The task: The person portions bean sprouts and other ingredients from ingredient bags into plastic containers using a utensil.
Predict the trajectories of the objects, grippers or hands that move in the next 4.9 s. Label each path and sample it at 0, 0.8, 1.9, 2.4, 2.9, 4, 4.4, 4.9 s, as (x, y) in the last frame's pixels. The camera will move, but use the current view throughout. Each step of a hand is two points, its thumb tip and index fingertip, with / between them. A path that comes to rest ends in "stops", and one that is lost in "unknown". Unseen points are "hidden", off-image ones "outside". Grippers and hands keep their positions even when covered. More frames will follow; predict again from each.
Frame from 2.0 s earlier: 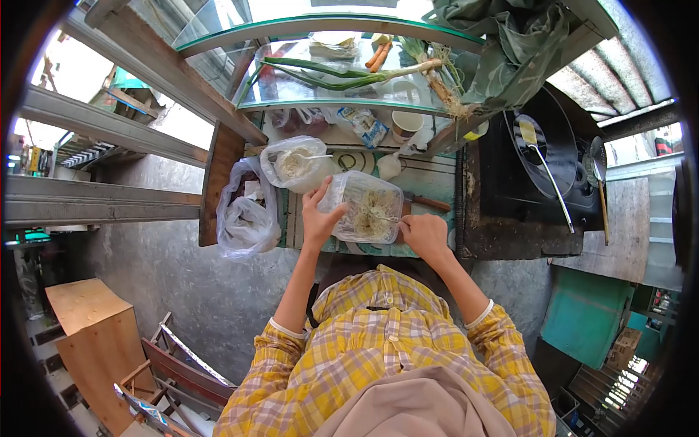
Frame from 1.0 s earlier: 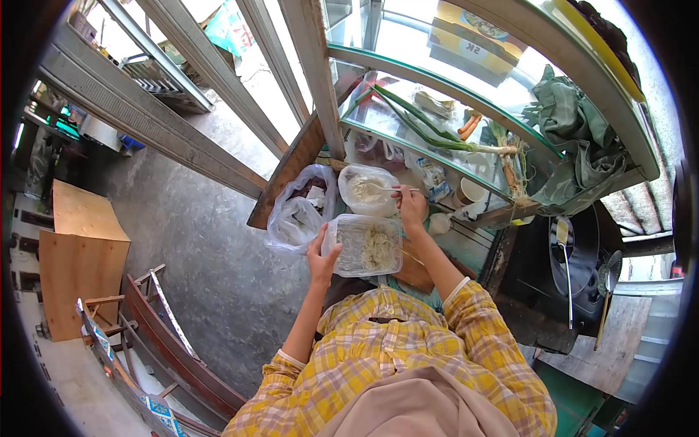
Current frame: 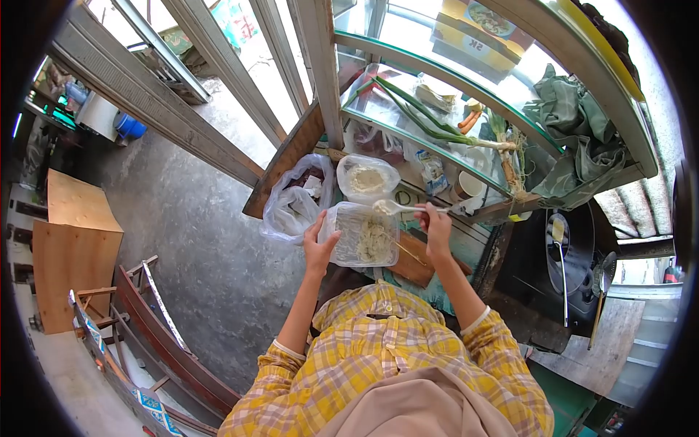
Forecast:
white plastic spoon: (406, 208) (395, 197) (397, 238) (399, 182) stops
paper cup: (469, 186) (469, 186) (469, 186) (469, 186) (470, 186) (406, 237) (397, 239) (396, 239)
right hand: (428, 205)/(416, 208) (409, 204)/(405, 199) (402, 241)/(400, 235) (396, 190)/(414, 170) (460, 185)/(489, 181) (409, 250)/(403, 224) (406, 249)/(394, 226) (405, 248)/(391, 226)

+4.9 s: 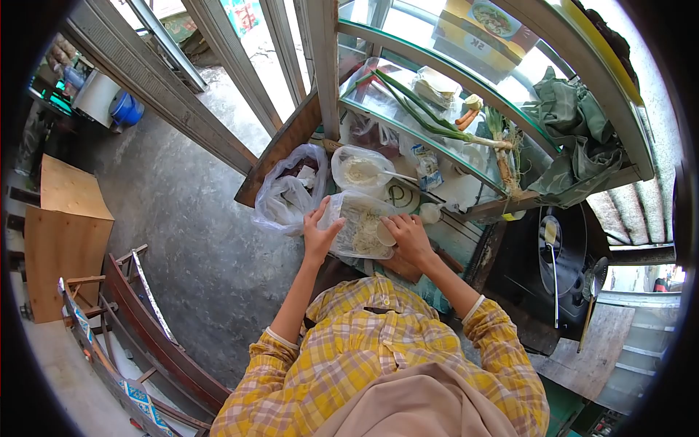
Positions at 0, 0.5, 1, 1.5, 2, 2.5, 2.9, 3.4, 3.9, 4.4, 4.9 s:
clear plastic container with batter mixture: (359, 225) (360, 225) (362, 226) (366, 228) (378, 229) (384, 232) (384, 231) (387, 232) (389, 235) stops
paper cup: (389, 232) (389, 231) (425, 210) (467, 186) stops
thin metal stirring utensil: (403, 246) (403, 246) (403, 246) (403, 246) (403, 246) (410, 245) (400, 253) (405, 254) (405, 258) (414, 247) (417, 254)
left hand: (342, 222)/(327, 199) (342, 222)/(327, 198) (342, 222)/(326, 199) (348, 225)/(333, 200) (360, 225)/(348, 198) (369, 229)/(360, 198) (370, 229)/(361, 198) (375, 229)/(370, 197) (377, 231)/(372, 198) stops
right hand: (397, 242)/(384, 219) (398, 241)/(384, 219) (414, 221)/(432, 194) (455, 185)/(479, 179) (411, 263)/(416, 244) (415, 259)/(419, 258) (408, 275)/(409, 274) (409, 275)/(411, 275) (412, 274)/(411, 272) (418, 265)/(420, 263) (424, 271)/(425, 271)

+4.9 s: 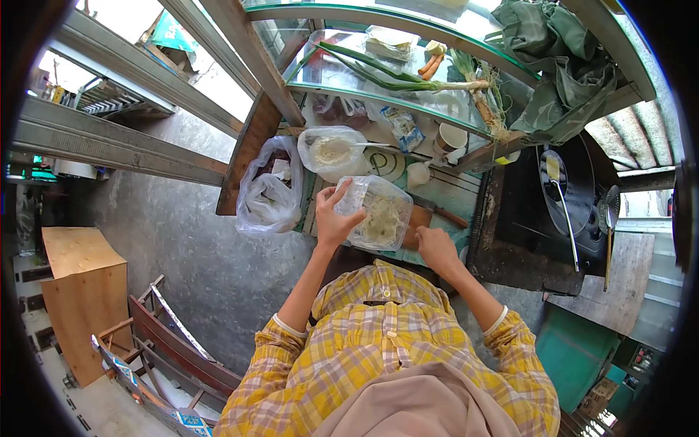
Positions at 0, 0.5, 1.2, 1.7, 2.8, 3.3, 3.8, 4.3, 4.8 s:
thin metal stirring utensil: (403, 226) (399, 239) (398, 232) (397, 235) (395, 239) (403, 227) (410, 219) (414, 223) (416, 230)
left hand: (360, 213)/(348, 179) (362, 214)/(351, 180) (366, 214)/(355, 180) (365, 215)/(355, 181) (374, 216)/(368, 183) (370, 215)/(352, 188) (379, 203)/(385, 196) (375, 201)/(378, 194) (372, 191)/(376, 189)
right hand: (421, 239)/(422, 238) (413, 246)/(411, 243) (413, 242)/(416, 241) (410, 245)/(413, 244) (406, 249)/(408, 250) (410, 245)/(411, 245) (418, 241)/(419, 239) (432, 246)/(432, 242) (436, 252)/(430, 245)

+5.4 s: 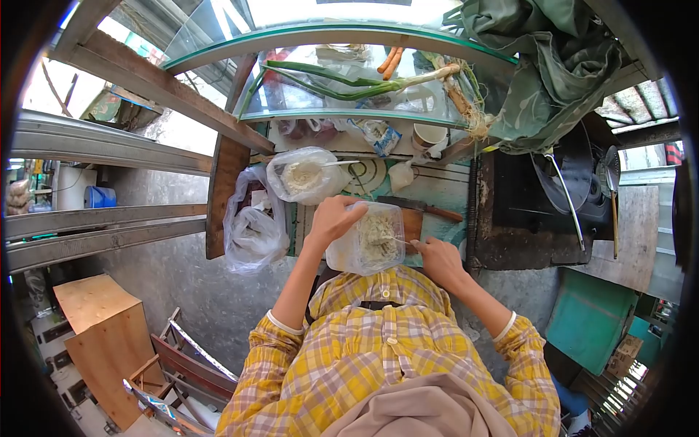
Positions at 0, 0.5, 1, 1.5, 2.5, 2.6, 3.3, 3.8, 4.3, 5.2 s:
right hand: (426, 253)/(415, 244) (423, 247)/(418, 240) (425, 254)/(421, 242) (427, 249)/(420, 240) (418, 239)/(417, 236) (411, 256)/(412, 255) (411, 246)/(411, 247) (408, 262)/(407, 261) (406, 254)/(406, 254) (415, 254)/(416, 255)

